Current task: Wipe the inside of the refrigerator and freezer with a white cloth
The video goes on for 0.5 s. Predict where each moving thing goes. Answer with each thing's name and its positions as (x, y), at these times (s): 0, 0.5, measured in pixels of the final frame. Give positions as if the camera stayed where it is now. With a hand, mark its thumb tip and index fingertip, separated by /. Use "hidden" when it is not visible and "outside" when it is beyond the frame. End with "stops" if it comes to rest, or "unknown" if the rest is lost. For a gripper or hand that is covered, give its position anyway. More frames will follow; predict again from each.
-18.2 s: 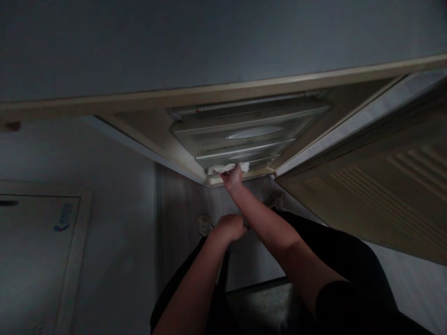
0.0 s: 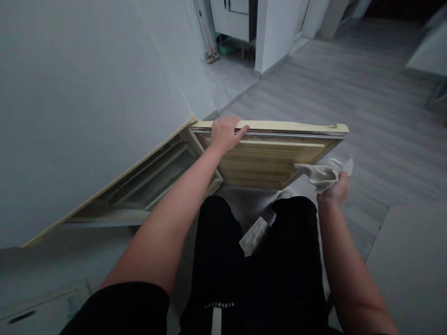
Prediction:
white cloth: (324, 173) (324, 151)
freezer door with cream trim: (269, 154) (266, 179)
left hand: (248, 125)/(238, 122) (204, 276)/(210, 265)

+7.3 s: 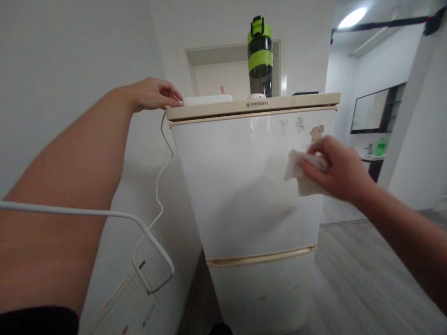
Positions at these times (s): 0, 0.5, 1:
white cloth: (305, 171) (247, 132) (253, 136)
left hand: (185, 105)/(180, 102) (185, 105)/(179, 100) (195, 104)/(193, 98)
right hand: (303, 167)/(308, 162) (234, 95)/(237, 103) (235, 97)/(233, 102)

